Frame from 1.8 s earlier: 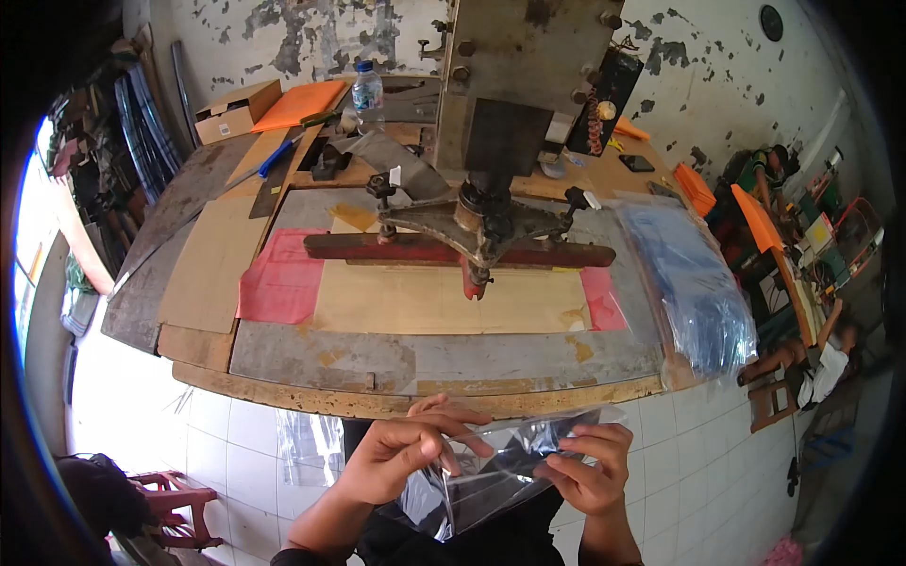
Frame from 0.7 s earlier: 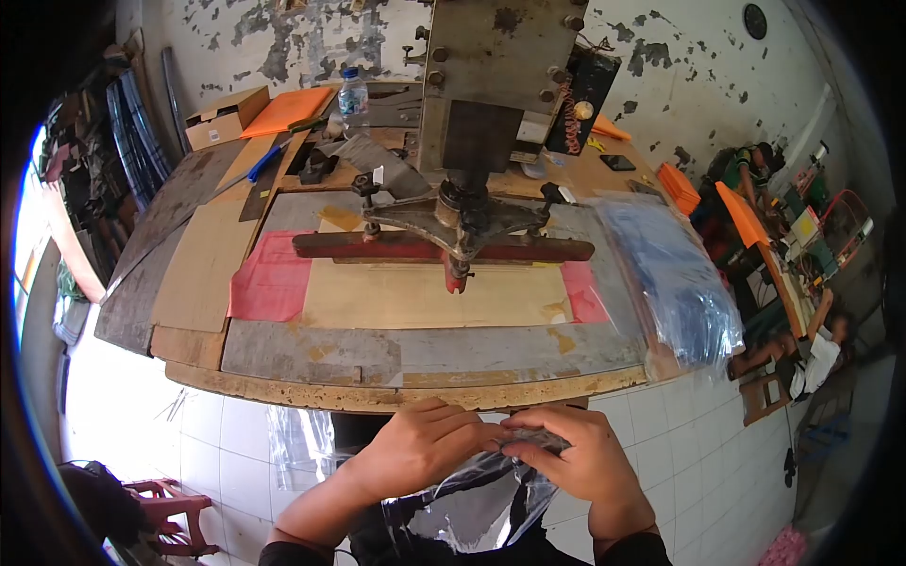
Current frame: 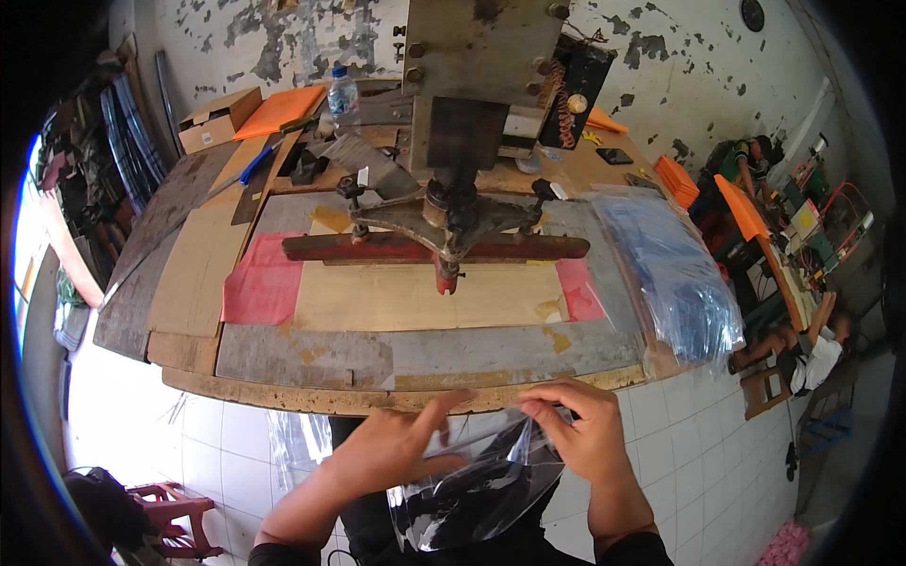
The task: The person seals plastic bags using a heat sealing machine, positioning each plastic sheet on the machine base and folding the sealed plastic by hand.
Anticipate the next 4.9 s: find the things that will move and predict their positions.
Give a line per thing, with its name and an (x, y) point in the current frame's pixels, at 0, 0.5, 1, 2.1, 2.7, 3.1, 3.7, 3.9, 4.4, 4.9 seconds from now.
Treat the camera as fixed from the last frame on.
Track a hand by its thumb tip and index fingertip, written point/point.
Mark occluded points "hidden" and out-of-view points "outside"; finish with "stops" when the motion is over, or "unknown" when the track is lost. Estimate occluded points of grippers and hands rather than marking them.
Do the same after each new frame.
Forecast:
clear plastic bag: (470, 481) (475, 432) (456, 404) (450, 408) (445, 428) (447, 427) (442, 424) (440, 419) (440, 407) (443, 398)
left hand: (458, 460)/(457, 411) (362, 359)/(359, 324) (358, 328)/(353, 299) (350, 329)/(349, 305) (342, 342)/(347, 316) (342, 342)/(345, 318) (332, 333)/(330, 312) (327, 334)/(323, 312) stops
right hand: (526, 407)/(526, 393) (577, 320)/(568, 323) (538, 309)/(537, 309) (554, 338)/(532, 318) (555, 347)/(556, 340) (560, 340)/(561, 339) (542, 320)/(553, 316) (541, 312)/(549, 309) (543, 304)/(550, 302) (551, 296)/(568, 286)

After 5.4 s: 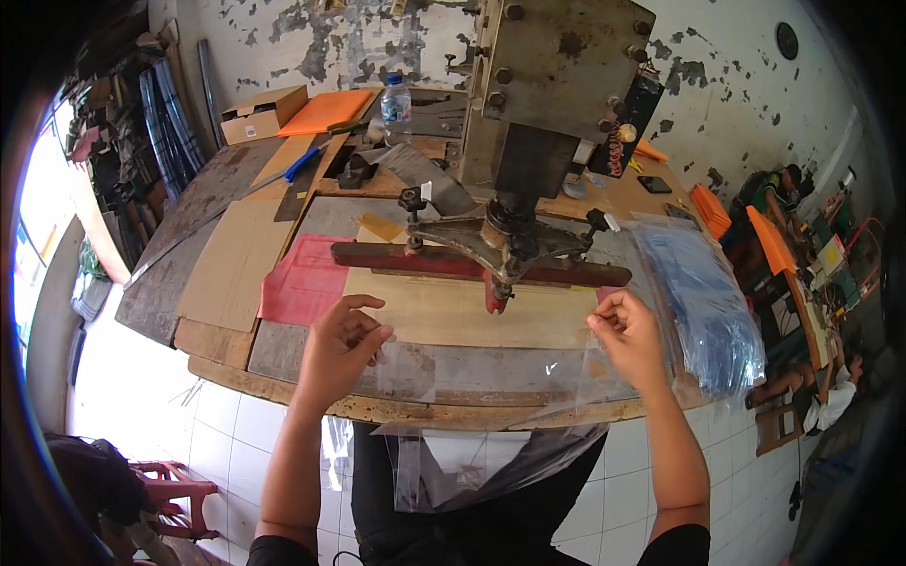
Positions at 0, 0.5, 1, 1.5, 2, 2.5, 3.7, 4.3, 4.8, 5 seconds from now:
clear plastic bag: (490, 413) (491, 385) (491, 379) (489, 378) (489, 373) (492, 373) (500, 367) (500, 366) (498, 370) (493, 372)
left hand: (386, 330)/(378, 306) (401, 305)/(402, 298) (402, 324)/(411, 303) (406, 346)/(409, 313) (409, 336)/(416, 307) (411, 331)/(418, 302) stops
right hand: (591, 319)/(600, 313) (564, 312)/(569, 307) (565, 313)/(564, 309) (571, 322)/(562, 310) (575, 309)/(567, 297) stops

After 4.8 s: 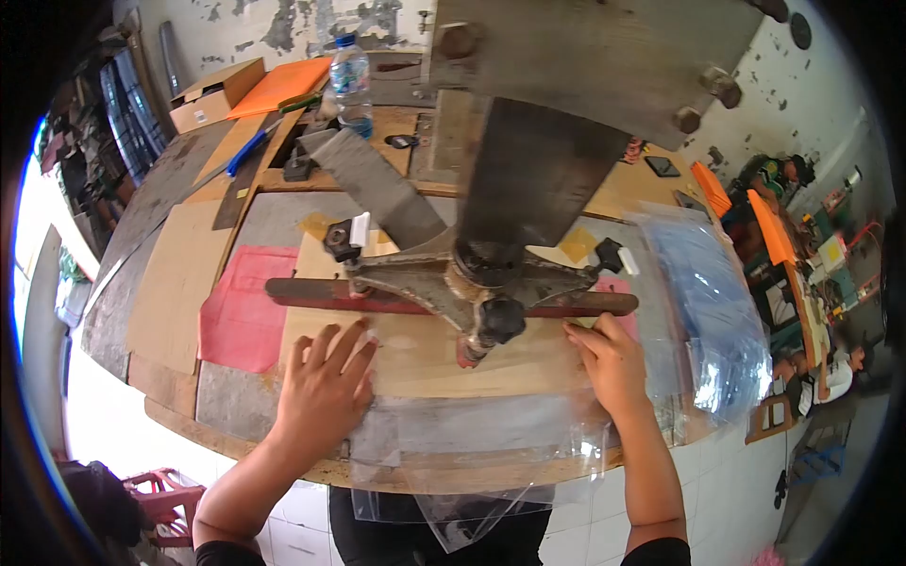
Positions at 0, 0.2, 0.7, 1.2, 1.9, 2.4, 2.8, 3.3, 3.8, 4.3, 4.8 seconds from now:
left hand: (363, 375)/(368, 342) (361, 378)/(365, 344) (360, 381)/(364, 344) (362, 379)/(365, 343) (360, 384)/(368, 351) (320, 436)/(317, 415) (300, 428)/(300, 420) (293, 424)/(290, 432) stops
right hand: (578, 345)/(570, 328) (577, 345)/(568, 328) (575, 343)/(567, 326) (572, 343)/(568, 325) (576, 346)/(572, 334) (622, 406)/(625, 389) (640, 399)/(637, 388) (646, 397)/(642, 388) (654, 400)/(648, 393) stops

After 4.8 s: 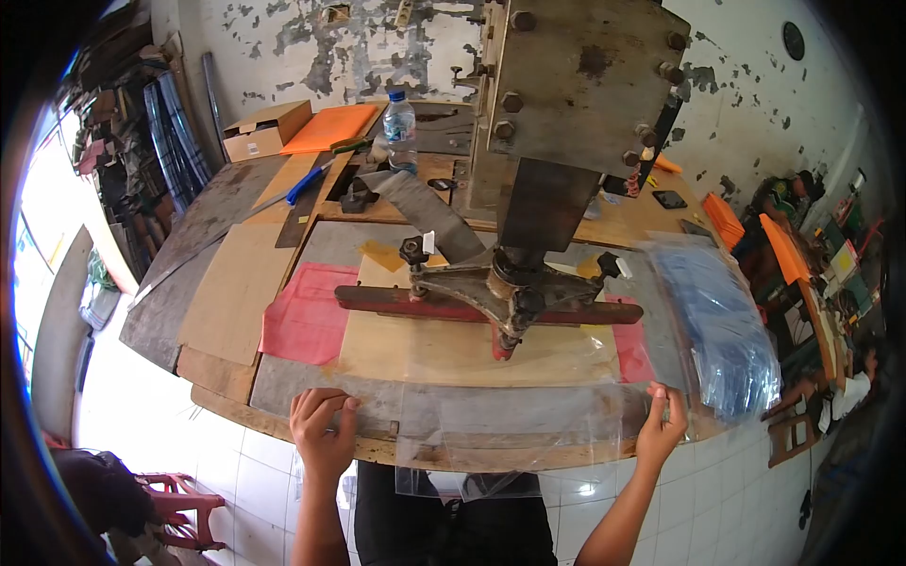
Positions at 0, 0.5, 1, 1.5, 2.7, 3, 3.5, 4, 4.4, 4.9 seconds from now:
left hand: (350, 402)/(350, 405) (351, 401)/(349, 405) (352, 403)/(348, 406) (352, 403)/(348, 406) (351, 403)/(347, 408) (362, 404)/(356, 399) (423, 373)/(424, 350) (420, 371)/(422, 353) stops
right hand: (661, 389)/(654, 389) (662, 389)/(655, 389) (662, 390)/(654, 389) (661, 389)/(654, 389) (657, 390)/(652, 389) (644, 384)/(644, 380) (594, 346)/(588, 337) (595, 347)/(585, 335) (603, 340)/(595, 330) (612, 344)/(606, 336)

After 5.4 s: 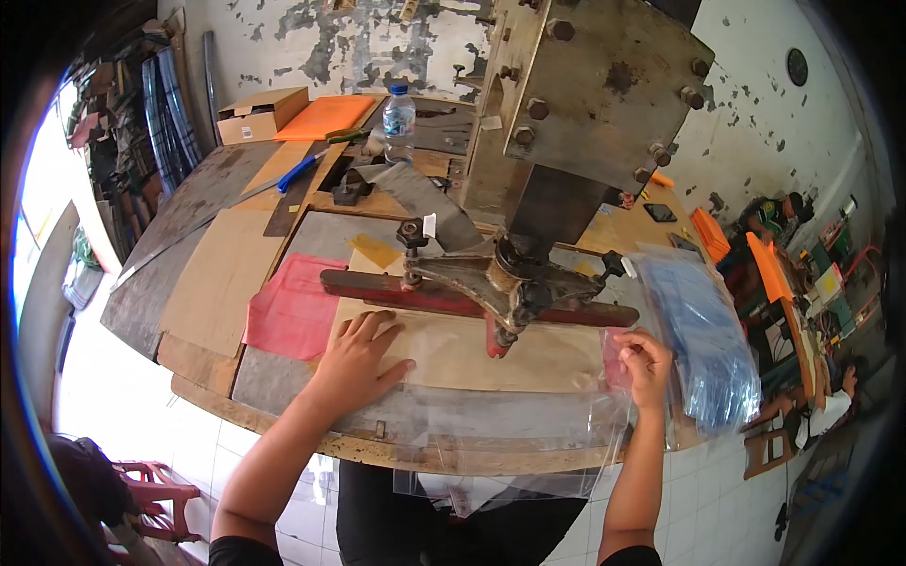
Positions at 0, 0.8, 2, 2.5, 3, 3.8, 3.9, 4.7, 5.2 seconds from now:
clear plastic bag: (507, 417) (507, 452) (470, 448) stops
left hand: (408, 365)/(398, 326) (407, 402)/(399, 362) (365, 379)/(360, 353) (365, 380)/(360, 353) (366, 383)/(355, 349) (368, 385)/(358, 350) (369, 385)/(358, 348) stops
right hand: (623, 351)/(617, 340) (632, 399)/(628, 391) (594, 390)/(588, 385) (593, 390)/(583, 378) stops

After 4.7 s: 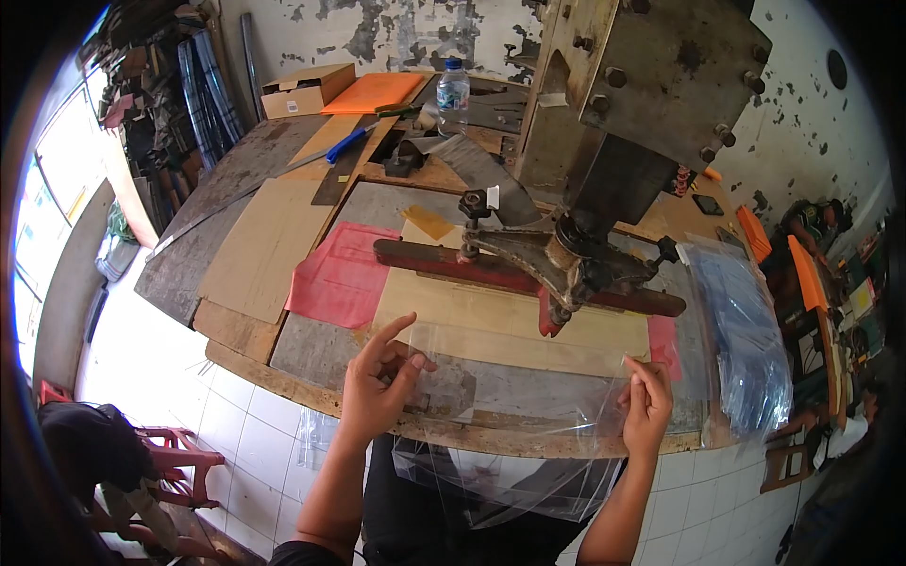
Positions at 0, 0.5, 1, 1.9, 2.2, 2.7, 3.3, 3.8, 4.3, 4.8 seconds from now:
clear plastic bag: (510, 429) (509, 429) (509, 428) (515, 435) (513, 443) (535, 471) (500, 461) (496, 461) (506, 481) (512, 493)
left hand: (419, 359)/(411, 317) (415, 359)/(407, 313) (416, 358)/(409, 315) (415, 350)/(413, 316) (404, 371)/(390, 329) (550, 520)/(550, 477) (525, 490)/(531, 480) (515, 485)/(515, 488) (521, 514)/(533, 507) (524, 497)/(534, 488)

